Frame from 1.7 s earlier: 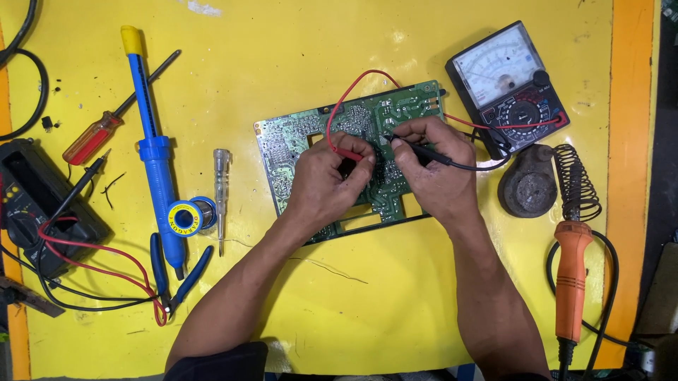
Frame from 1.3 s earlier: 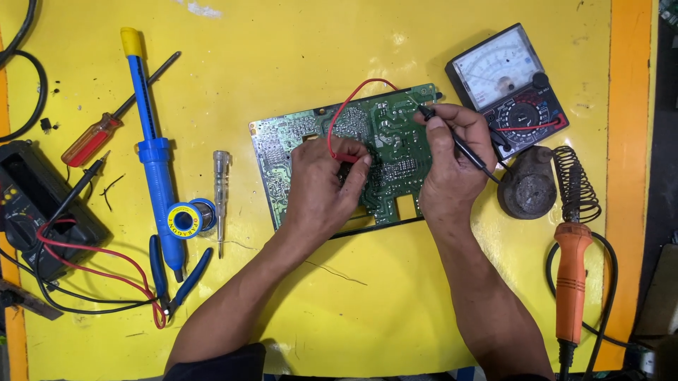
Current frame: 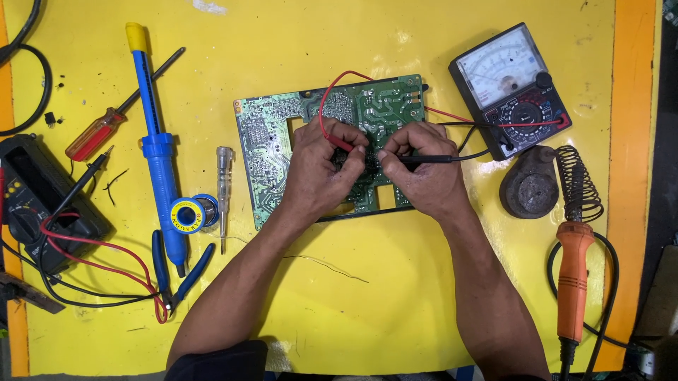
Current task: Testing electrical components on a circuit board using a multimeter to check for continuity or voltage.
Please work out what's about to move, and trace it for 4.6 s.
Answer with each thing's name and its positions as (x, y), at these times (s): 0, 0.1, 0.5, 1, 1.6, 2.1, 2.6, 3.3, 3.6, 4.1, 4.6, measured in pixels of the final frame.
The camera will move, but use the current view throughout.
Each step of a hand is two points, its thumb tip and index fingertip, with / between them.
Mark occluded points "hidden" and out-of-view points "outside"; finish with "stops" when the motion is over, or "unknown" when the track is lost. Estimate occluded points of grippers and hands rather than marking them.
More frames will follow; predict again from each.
red multimeter probe: (341, 144) (341, 144) (340, 143) (338, 142) (337, 139) (340, 142) (340, 140) (334, 134) (328, 130) stops
black multimeter probe: (421, 159) (420, 160) (419, 159) (419, 159) (420, 157) (423, 155) (422, 158) (421, 158) (421, 158) (422, 158) (431, 147)
left hand: (361, 149)/(366, 142) (361, 150)/(366, 143) (361, 150)/(366, 145) (359, 150)/(364, 145) (359, 147)/(365, 142) (361, 151)/(366, 146) (362, 147)/(365, 143) (361, 138)/(359, 139) (355, 133)/(357, 133) stops

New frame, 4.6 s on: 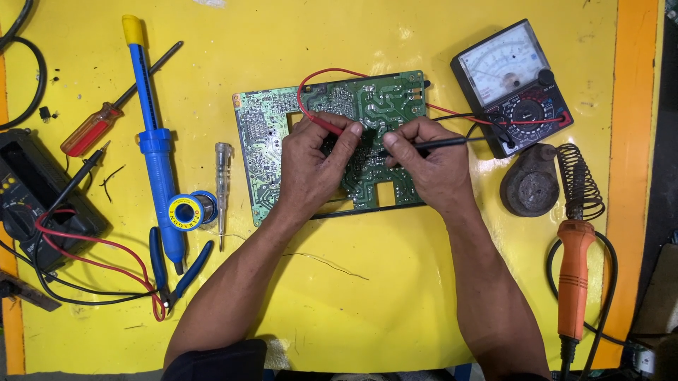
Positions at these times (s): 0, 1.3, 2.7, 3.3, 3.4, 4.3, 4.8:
red multimeter probe: (329, 127) (333, 128) (334, 129) (307, 125) (306, 130) (299, 119) (303, 126)
black multimeter probe: (432, 144) (416, 146) (412, 161) stops
left hand: (356, 126)/(358, 130) (362, 128)/(357, 133) (361, 127)/(357, 134) (332, 138)/(329, 139) (330, 147)/(330, 144) (327, 131)/(327, 128) (329, 143)/(328, 139)
right hand: (385, 138)/(388, 150) (377, 140)/(380, 142) (373, 145)/(378, 146) (376, 143)/(379, 142) (373, 148)/(378, 149) stops

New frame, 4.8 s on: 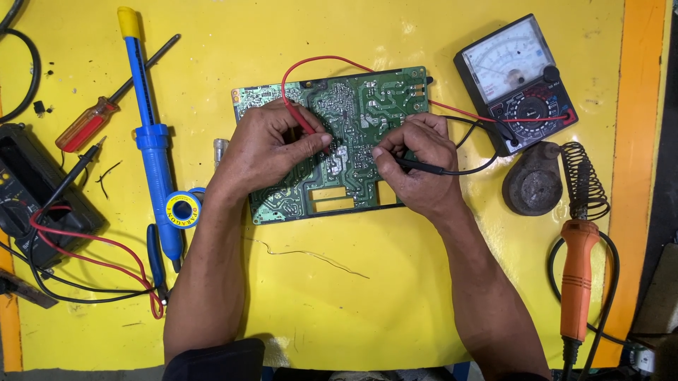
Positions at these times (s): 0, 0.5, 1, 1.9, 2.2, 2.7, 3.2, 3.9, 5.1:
black multimeter probe: (415, 164) (416, 165) (377, 182) (417, 161) (417, 166) (424, 163) (418, 164) (422, 161) (416, 164)
left hand: (329, 141)/(328, 136) (329, 143)/(328, 138) (330, 142)/(326, 140) (334, 142)/(328, 140) (332, 140)/(328, 138) (333, 136)/(327, 136) (333, 131)/(327, 131) (331, 123)/(328, 125) (339, 126)/(331, 129)
right hand: (376, 149)/(382, 153) (376, 149)/(382, 153) (339, 170)/(340, 167) (380, 139)/(384, 141) (374, 149)/(382, 153) (382, 142)/(388, 148) (378, 140)/(384, 147) (383, 137)/(387, 142) (376, 141)/(381, 146)

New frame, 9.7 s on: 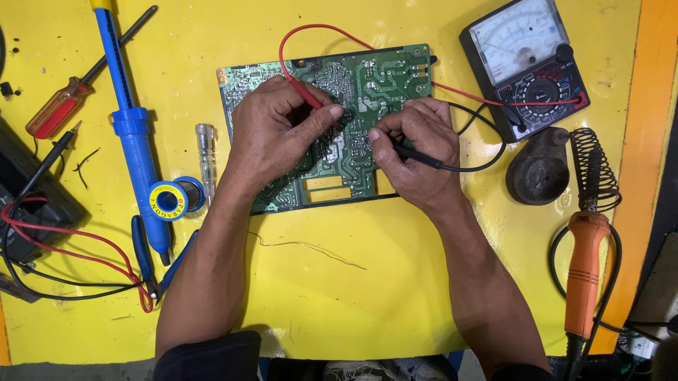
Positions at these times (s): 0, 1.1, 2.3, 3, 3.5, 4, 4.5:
left hand: (340, 107)/(332, 113) (338, 109)/(331, 116) (341, 105)/(328, 110) (340, 105)/(327, 112) (339, 105)/(328, 112) (339, 102)/(328, 107) (327, 97)/(321, 106)

